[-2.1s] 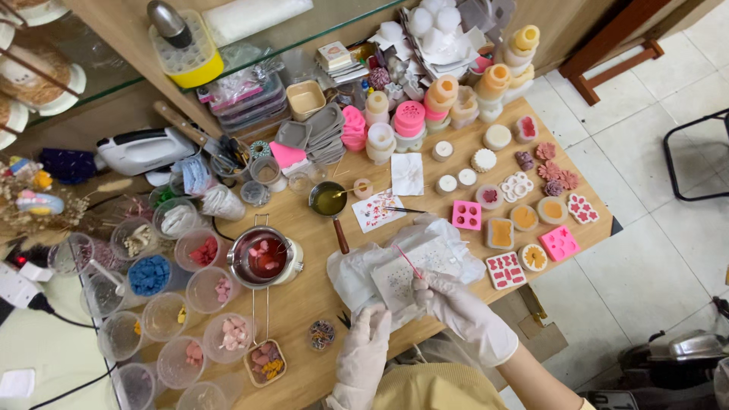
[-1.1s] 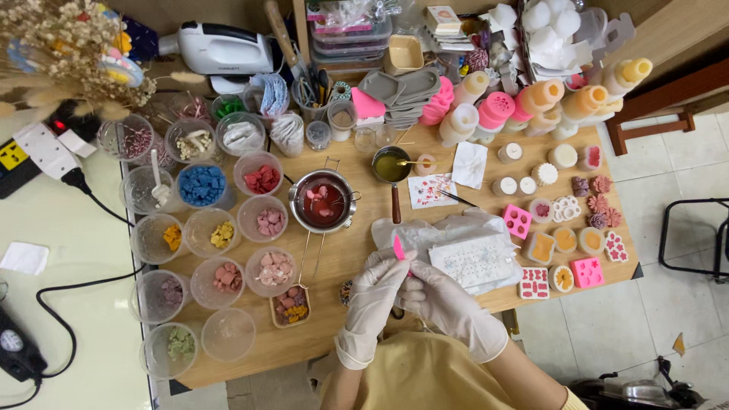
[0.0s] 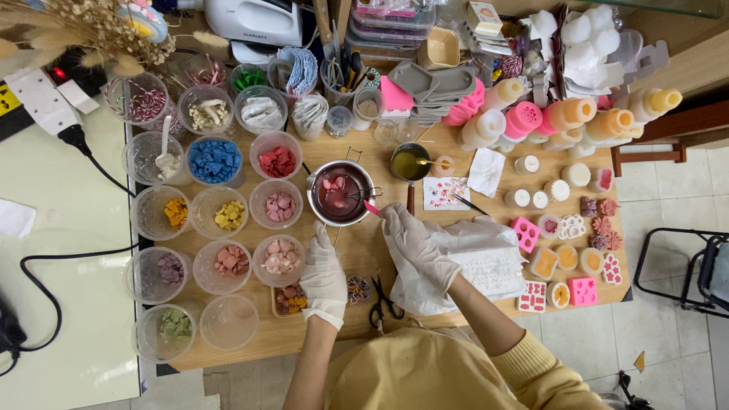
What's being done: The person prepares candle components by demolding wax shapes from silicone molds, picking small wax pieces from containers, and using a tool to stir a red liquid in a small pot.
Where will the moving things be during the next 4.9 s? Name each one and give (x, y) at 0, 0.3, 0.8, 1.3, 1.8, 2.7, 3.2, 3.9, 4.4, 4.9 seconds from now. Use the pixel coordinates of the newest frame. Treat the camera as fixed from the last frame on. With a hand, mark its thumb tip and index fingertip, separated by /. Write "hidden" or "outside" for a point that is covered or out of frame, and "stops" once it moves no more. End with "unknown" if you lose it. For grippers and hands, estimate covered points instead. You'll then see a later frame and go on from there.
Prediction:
small pink spatula: (372, 210) (376, 208) (437, 174) (425, 167) (425, 172) (441, 179) (424, 173) (428, 183) (434, 180) (420, 185)
left hand: (330, 251)/(316, 222) (340, 251)/(319, 222) (406, 249)/(397, 230) (413, 199)/(415, 210) (410, 197)/(410, 205) (411, 196)/(407, 205) stops
right hand: (392, 209)/(387, 212) (390, 214)/(381, 218) (443, 185)/(440, 187) (427, 176)/(431, 177) (432, 181)/(433, 179) (450, 186)/(450, 187) (429, 181)/(428, 186) (433, 187)/(432, 193) (443, 186)/(435, 194) (428, 186)/(429, 193)

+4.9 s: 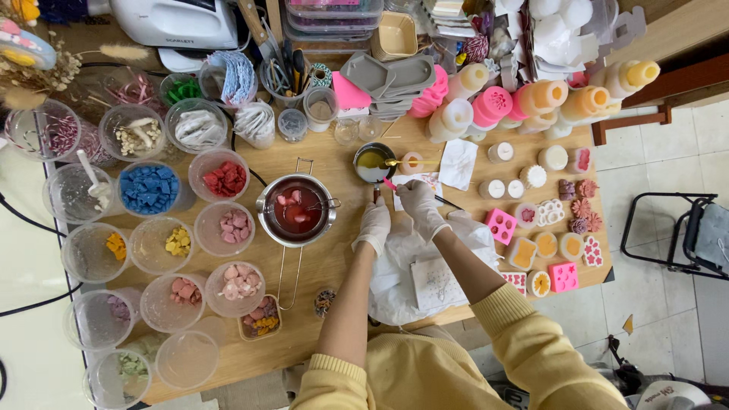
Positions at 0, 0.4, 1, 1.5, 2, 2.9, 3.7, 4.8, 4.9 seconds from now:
small pink spatula: (390, 184) (418, 190) (422, 191) (426, 200) stops
round translucent mold with orange wax: (544, 244) (544, 244) (544, 244) (544, 244) (544, 244) (544, 244) (563, 239) (487, 251) (482, 250)
left hand: (380, 191)/(378, 203) (377, 194)/(375, 208) (397, 252)/(378, 235) (385, 287)/(380, 273) (494, 341)/(508, 330) (716, 371)/(720, 366) (594, 268)/(577, 233) (514, 265)/(503, 226) (486, 253)/(478, 236)
right hand: (398, 184)/(400, 192) (425, 189)/(426, 196) (414, 200)/(418, 202) (468, 198)/(467, 207) (606, 259)/(591, 251) (675, 213)/(670, 207) (627, 276)/(671, 226) (541, 254)/(530, 254) (542, 255)/(530, 253)

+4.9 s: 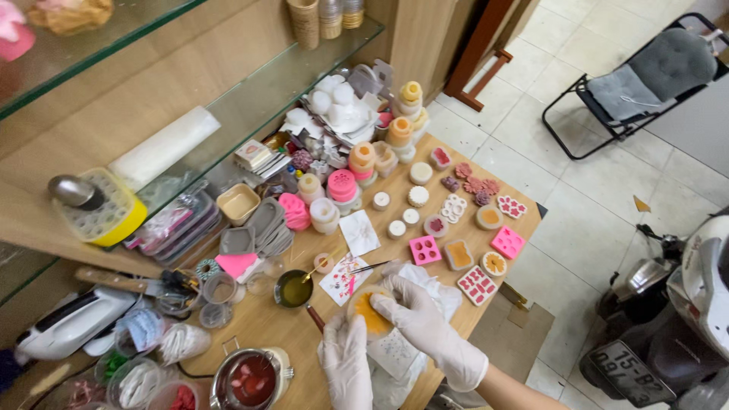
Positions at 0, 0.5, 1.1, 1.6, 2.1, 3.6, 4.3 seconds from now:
round translucent mold with orange wax: (371, 311) (377, 330) (405, 339) (417, 324) (463, 268) (472, 232) (472, 232)
round white mold with orange wax flower: (494, 263) (485, 257) (482, 262) (491, 257) (503, 257) (392, 296) (379, 336)
left hand: (362, 320)/(352, 310) (369, 326)/(365, 314) (399, 337)/(392, 332) (412, 320)/(407, 318) (463, 262)/(459, 262) (387, 284)/(378, 277) (360, 355)/(364, 343)
right hand: (375, 302)/(375, 302) (488, 268)/(507, 253) (490, 255)/(496, 250) (507, 248)/(497, 248) (521, 243)/(510, 241) (403, 280)/(397, 279) (397, 323)/(386, 320)

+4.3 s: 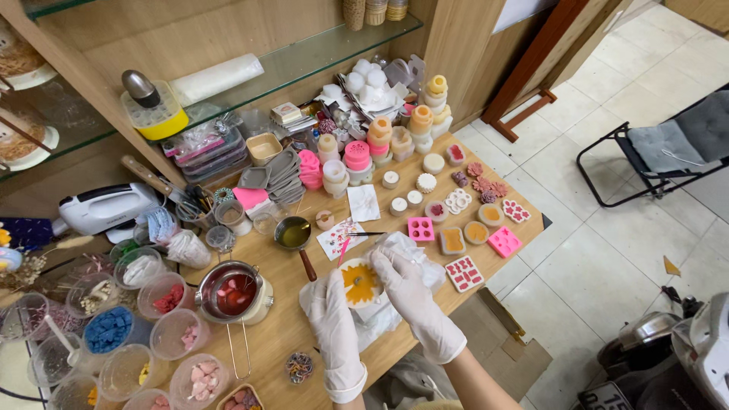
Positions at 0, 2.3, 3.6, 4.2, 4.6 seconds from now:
round white mold with orange wax flower: (359, 284) (393, 281) (375, 239) (336, 276) (354, 261)
left hand: (336, 282)/(342, 277) (324, 277)/(329, 274) (329, 300)/(326, 279) (305, 257)/(307, 238) (337, 271)/(320, 250)
right hand: (374, 261)/(367, 262) (476, 363)/(487, 367) (363, 253)/(378, 219) (330, 272)/(330, 244) (363, 246)/(350, 243)

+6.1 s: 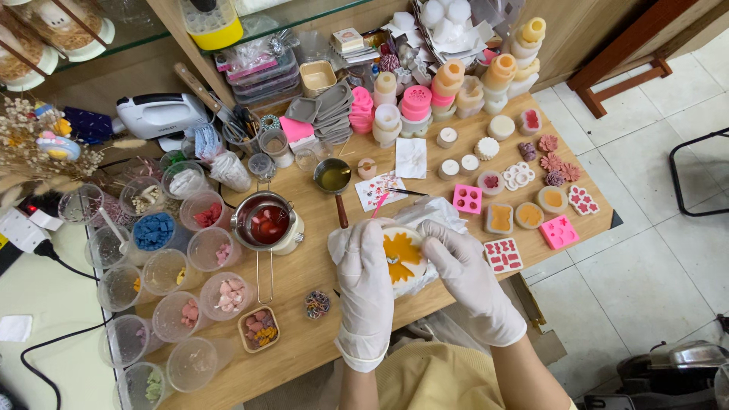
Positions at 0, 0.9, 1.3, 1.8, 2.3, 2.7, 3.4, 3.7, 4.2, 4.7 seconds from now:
round white mold with orange wax flower: (400, 255) (404, 269) (392, 239) (399, 241) (399, 248) (401, 265) (394, 258) (396, 254) (403, 267) (423, 256)
left hand: (384, 240)/(386, 226) (389, 240)/(394, 237) (365, 230)/(379, 224) (369, 229)/(380, 221) (375, 229)/(387, 229) (382, 238)/(391, 236) (365, 239)/(380, 237) (375, 245)/(371, 223) (382, 238)/(393, 237) (412, 258)/(414, 234)
right hand: (428, 241)/(419, 247) (421, 251)/(415, 240) (422, 232)/(407, 242) (429, 232)/(410, 233) (424, 237)/(411, 241) (419, 239)/(408, 239) (415, 240)/(407, 242) (414, 241)/(399, 247) (423, 240)/(406, 242) (428, 232)/(411, 234)

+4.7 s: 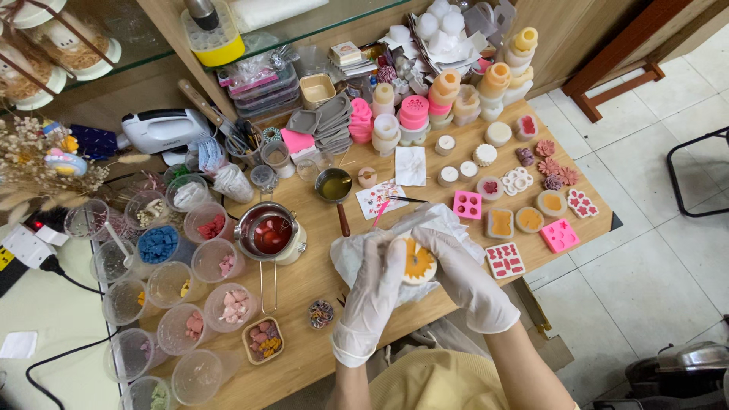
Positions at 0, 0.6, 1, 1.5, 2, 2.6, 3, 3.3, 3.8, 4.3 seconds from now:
round white mold with orange wax flower: (416, 261) (404, 248) (412, 251) (409, 252) (406, 244) (402, 245) (398, 250) (388, 255) (369, 259) (357, 260)
left hand: (404, 263)/(404, 239) (398, 256)/(395, 241) (407, 250)/(400, 242) (405, 253)/(396, 247) (401, 248)/(391, 246) (402, 253)/(394, 254) (399, 257)/(390, 259) (387, 261)/(376, 261) (354, 261)/(344, 262) (334, 267)/(327, 266)
right hand: (419, 237)/(403, 239) (427, 252)/(421, 240) (422, 253)/(420, 241) (418, 254)/(420, 243) (416, 252)/(415, 241) (410, 250)/(410, 237) (409, 246)/(409, 235) (381, 232)/(379, 222) (178, 295)/(175, 293) (117, 301)/(113, 300)

